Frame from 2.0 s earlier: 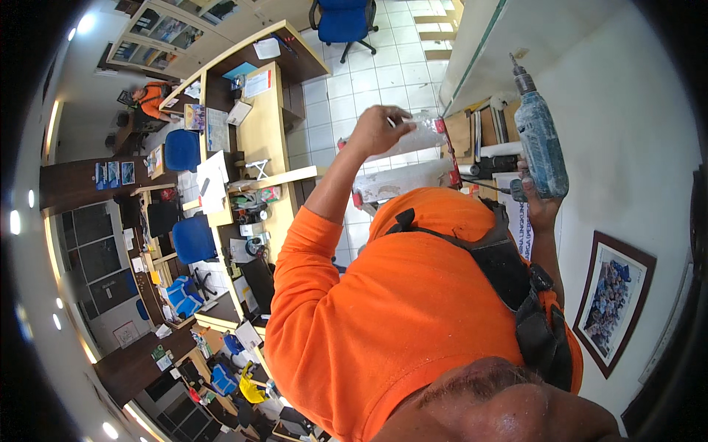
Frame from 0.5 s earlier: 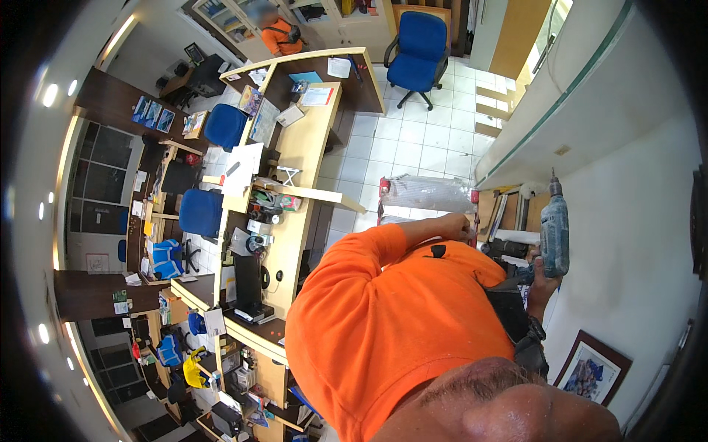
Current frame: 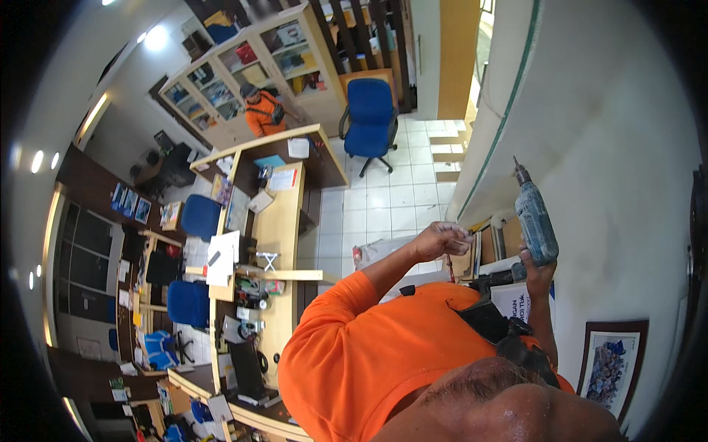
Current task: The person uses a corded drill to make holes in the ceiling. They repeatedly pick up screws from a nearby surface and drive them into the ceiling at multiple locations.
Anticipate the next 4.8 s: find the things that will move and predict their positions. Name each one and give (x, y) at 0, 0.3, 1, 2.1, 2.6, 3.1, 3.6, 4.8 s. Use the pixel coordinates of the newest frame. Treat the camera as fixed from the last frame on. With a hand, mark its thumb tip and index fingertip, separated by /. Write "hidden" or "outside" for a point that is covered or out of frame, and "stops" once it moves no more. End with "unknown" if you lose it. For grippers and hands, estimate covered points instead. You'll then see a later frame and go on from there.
blue-grey corded drill: (535, 221) (545, 200) (571, 170) hidden hidden hidden hidden hidden
left hand: (460, 232)/(465, 232) (475, 134)/(482, 126) (521, 2)/(545, 11) unknown
right hand: (524, 252)/(530, 241) (532, 235)/(561, 209) (551, 193)/(601, 182) unknown

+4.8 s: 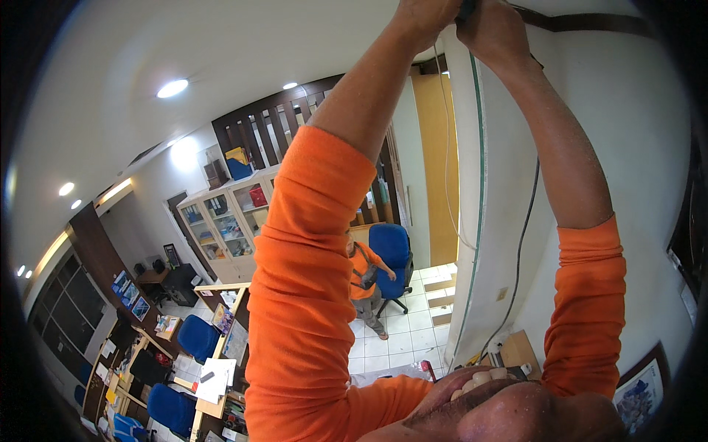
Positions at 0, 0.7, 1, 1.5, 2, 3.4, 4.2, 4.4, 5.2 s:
blue-grey corded drill: (467, 9) (460, 5) (458, 5) (458, 2) outside (482, 367) (488, 396) (491, 402) (489, 411)
left hand: outside outside outside outside outside (452, 335)/(443, 322) (432, 416)/(431, 414) (403, 407)/(403, 403) (371, 406)/(369, 410)
right hand: (472, 12)/outside (464, 2)/outside (462, 2)/outside (459, 1)/outside (467, 5)/outside (475, 374)/(479, 355) (479, 400)/(487, 386) (484, 403)/(489, 393) (489, 408)/(485, 408)

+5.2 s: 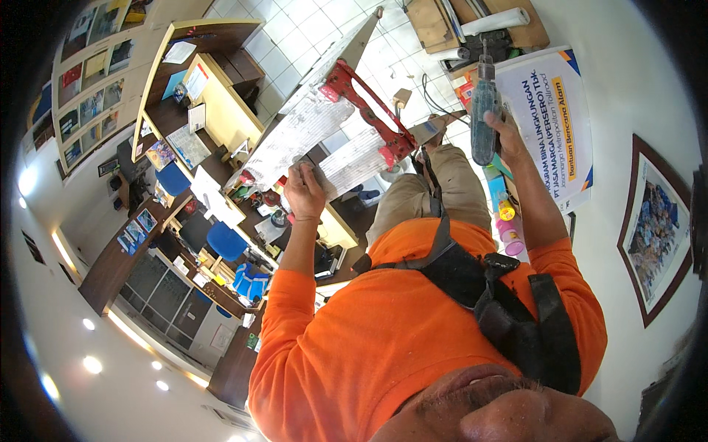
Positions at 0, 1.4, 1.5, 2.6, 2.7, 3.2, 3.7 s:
blue-grey corded drill: (485, 114) (402, 140) (400, 139) (440, 209) (448, 222) (482, 282) (502, 297)
left hand: (304, 166)/(306, 169) (320, 135)/(311, 128) (321, 135)/(311, 127) (304, 129)/(297, 120) (305, 129)/(298, 118) (309, 127)/(300, 116) (292, 121)/(286, 111)
right hand: (484, 115)/(477, 103) (400, 164)/(408, 129) (400, 163)/(408, 128) (437, 231)/(435, 192) (444, 244)/(442, 203) (472, 299)/(485, 259) (489, 313)/(509, 278)

